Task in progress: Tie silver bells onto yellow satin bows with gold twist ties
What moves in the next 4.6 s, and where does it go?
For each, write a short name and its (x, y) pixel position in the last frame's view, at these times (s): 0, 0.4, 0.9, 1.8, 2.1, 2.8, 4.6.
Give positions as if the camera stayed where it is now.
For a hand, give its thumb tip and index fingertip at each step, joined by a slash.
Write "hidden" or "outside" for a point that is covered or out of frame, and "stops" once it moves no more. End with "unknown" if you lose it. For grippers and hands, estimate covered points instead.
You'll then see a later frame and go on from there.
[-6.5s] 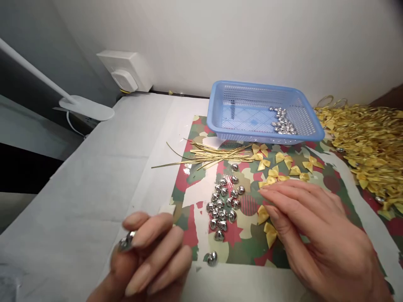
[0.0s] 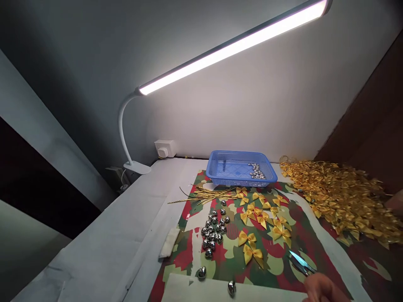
silver bell: (232, 288) (232, 288) (232, 288) (217, 285) (201, 299) (214, 285) (237, 260)
yellow satin bow: (253, 253) (253, 253) (253, 253) (253, 253) (253, 253) (253, 253) (253, 297)

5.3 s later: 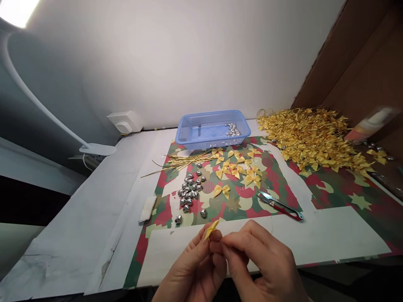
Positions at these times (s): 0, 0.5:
yellow satin bow: (212, 230) (219, 235)
left hand: (211, 242)/(208, 231) (219, 237)/(211, 228)

